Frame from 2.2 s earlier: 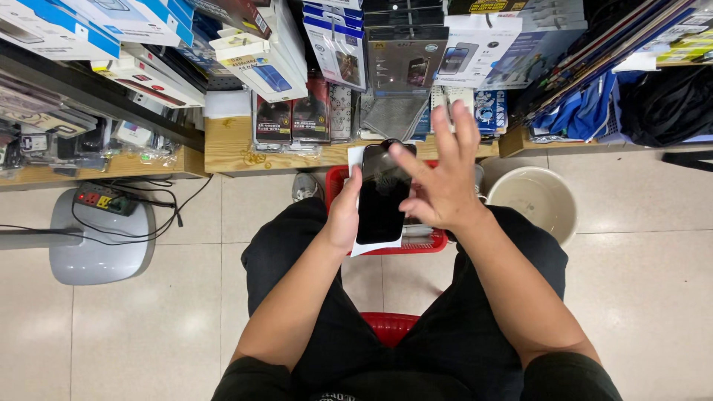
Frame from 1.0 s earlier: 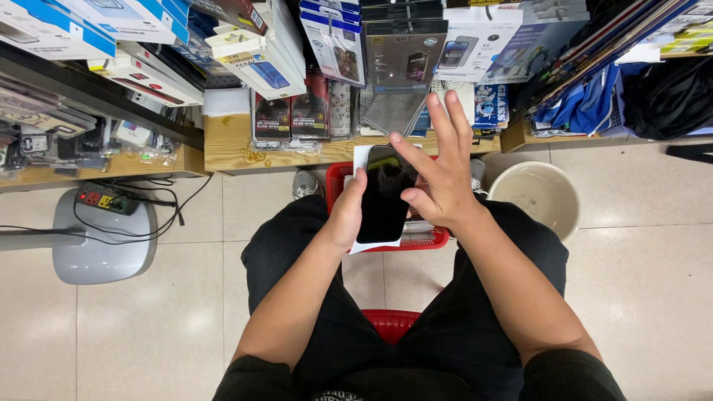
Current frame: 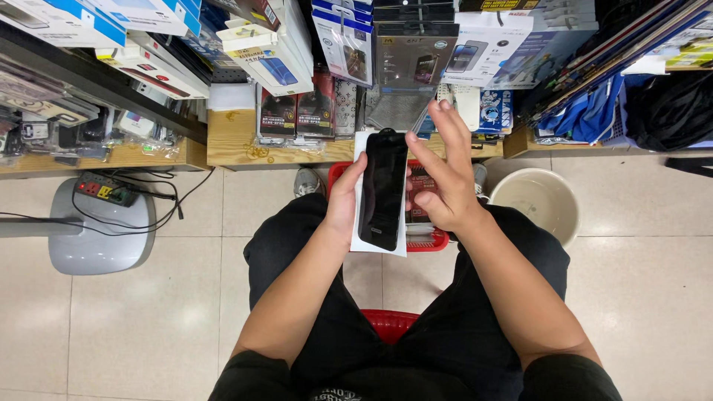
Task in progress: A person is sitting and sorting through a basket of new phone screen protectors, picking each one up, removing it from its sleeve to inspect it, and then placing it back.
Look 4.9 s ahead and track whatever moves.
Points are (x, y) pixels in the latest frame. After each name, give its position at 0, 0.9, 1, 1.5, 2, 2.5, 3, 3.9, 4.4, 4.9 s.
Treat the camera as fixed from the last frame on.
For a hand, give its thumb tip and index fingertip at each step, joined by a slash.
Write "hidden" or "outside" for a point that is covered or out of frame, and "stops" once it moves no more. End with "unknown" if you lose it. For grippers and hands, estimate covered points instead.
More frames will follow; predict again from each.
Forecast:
black glass screen protector: (382, 189) (335, 150) (334, 149) (327, 146) (338, 146) (341, 145) (348, 146) (363, 151) (396, 171) (407, 178)
white paper sleeve: (378, 195) (338, 164) (337, 164) (327, 158) (337, 164) (339, 167) (344, 168) (349, 180) (378, 186) (391, 180)
left hand: (366, 153)/(402, 163) (313, 130)/(344, 116) (312, 130)/(342, 115) (292, 128)/(331, 105) (297, 133)/(311, 107) (298, 133)/(310, 109) (303, 134)/(310, 112) (352, 139)/(348, 108) (406, 193)/(377, 116) (423, 215)/(394, 127)
right hand: (419, 204)/(405, 137) (382, 252)/(357, 199) (381, 250)/(358, 198) (379, 242)/(358, 189) (380, 224)/(375, 165) (381, 222)/(380, 161) (374, 232)/(366, 178) (385, 244)/(360, 198) (416, 216)/(385, 168) (467, 170)/(411, 141)

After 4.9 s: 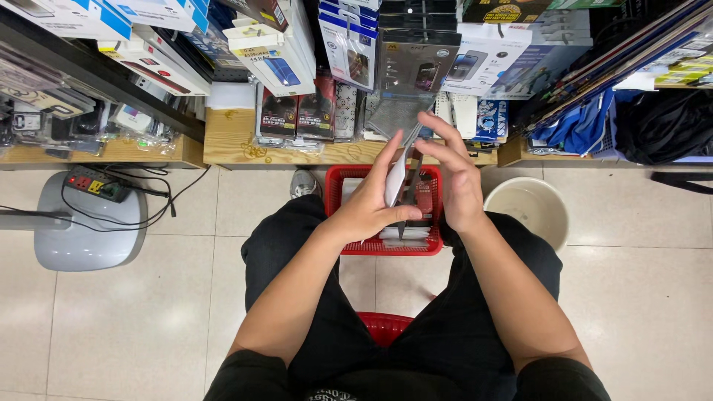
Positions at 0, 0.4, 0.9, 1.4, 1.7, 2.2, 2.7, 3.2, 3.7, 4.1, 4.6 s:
black glass screen protector: (410, 180) (409, 185) (418, 199) (460, 180) (458, 181) (459, 181) (458, 174) (473, 159) (455, 167) (431, 179) (439, 198)
white paper sleeve: (394, 182) (393, 189) (397, 217) (385, 185) (388, 179) (399, 182) (396, 182) (401, 162) (396, 195) (408, 205) (418, 251)
left hand: (425, 217)/(398, 130) (417, 216)/(397, 132) (398, 186)/(426, 188) (392, 164)/(386, 143) (385, 162)/(382, 155) (403, 168)/(397, 168) (401, 168)/(391, 172) (393, 169)/(387, 174) (402, 177)/(398, 172) (437, 204)/(410, 189) (409, 195)/(458, 216)
right hand: (470, 173)/(415, 144) (464, 145)/(419, 130) (465, 156)/(426, 129) (533, 131)/(457, 122) (524, 135)/(453, 130) (524, 123)/(454, 125) (521, 123)/(457, 118) (547, 113)/(487, 103) (504, 107)/(463, 114) (445, 123)/(434, 132) (508, 149)/(437, 123)

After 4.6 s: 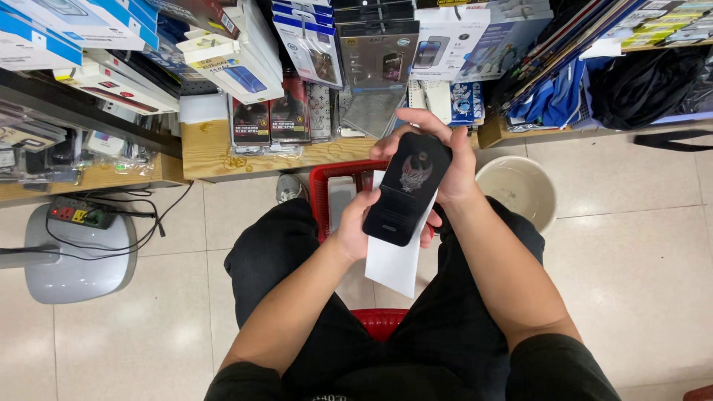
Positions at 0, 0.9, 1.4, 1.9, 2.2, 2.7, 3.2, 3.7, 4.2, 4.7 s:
black glass screen protector: (408, 188) (433, 172) (430, 171) (428, 171) (430, 165) (448, 136) (442, 139) (440, 135) (402, 142) hidden
white paper sleeve: (393, 243) (369, 184) (368, 185) (367, 184) (372, 180) (374, 168) (358, 180) (356, 180) (376, 171) (370, 186)
left hand: (378, 188)/(430, 204) (374, 166)/(373, 149) (370, 166)/(371, 151) (364, 163)/(370, 153) (363, 163)/(373, 168) (372, 168)/(372, 159) (375, 170)/(386, 165) (371, 174)/(384, 164) (382, 164)/(385, 162) (372, 156)/(371, 165)
right hand: (468, 131)/(397, 112) (495, 103)/(419, 120) (489, 105)/(414, 117) (486, 103)/(412, 119) (489, 92)/(419, 107) (528, 81)/(472, 92) (504, 85)/(466, 108) (503, 83)/(474, 104) (436, 101)/(414, 101) (385, 145)/(368, 146)

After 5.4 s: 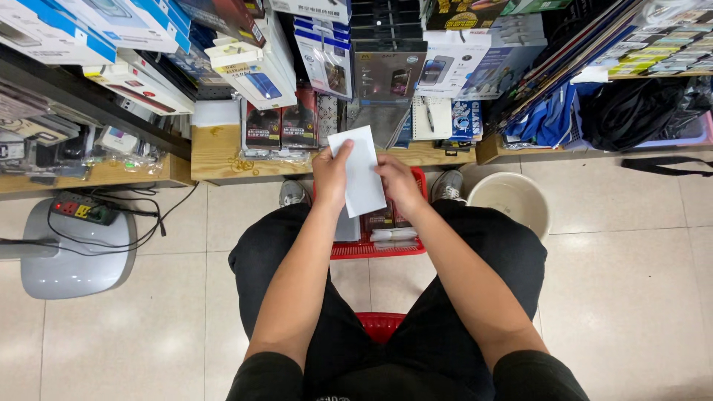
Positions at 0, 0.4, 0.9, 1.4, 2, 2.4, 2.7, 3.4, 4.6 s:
white paper sleeve: (359, 172) (375, 211) (343, 224) (348, 222) (358, 201) (359, 256) (343, 283) hidden hidden
stack of white sleeves: (348, 225) (348, 225) (347, 200) (350, 196) (354, 233) (328, 386) outside outside outside
red screen protector box with open flap: hidden (345, 204) (345, 204) (344, 202) (314, 189) (266, 292) (258, 301) (238, 335) (238, 335)
left hand: (354, 142)/(354, 150) (339, 192)/(338, 200) (353, 224)/(330, 221) (347, 209)/(328, 208) (316, 188)/(310, 190) (256, 287)/(244, 277) (242, 305)/(217, 283) outside/(290, 366) (311, 306)/(312, 290)
right hand: (373, 165)/(365, 158) (377, 222)/(380, 220) (350, 228)/(357, 227) (349, 222)/(355, 220) (364, 204)/(366, 193) (366, 256)/(366, 244) (350, 283)/(352, 268) (313, 385)/(308, 371) (391, 279)/(391, 276)

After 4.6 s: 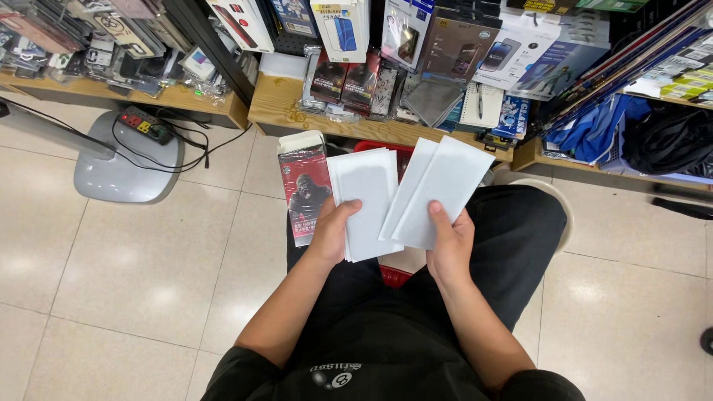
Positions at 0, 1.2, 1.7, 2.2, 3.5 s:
stack of white sleeves: (392, 202) (384, 226) (371, 271) (437, 230) (394, 208)
red screen protector box with open flap: (305, 189) (305, 189) (305, 189) (334, 220) (338, 229)
left hand: (361, 201)/(363, 192) (373, 213)/(375, 189) (291, 200)/(279, 174) (333, 224)/(328, 189) (344, 239)/(329, 214)
right hand: (434, 195)/(433, 196) (382, 230)/(387, 222) (359, 283)/(362, 266) (431, 248)/(436, 223) (375, 227)/(369, 208)

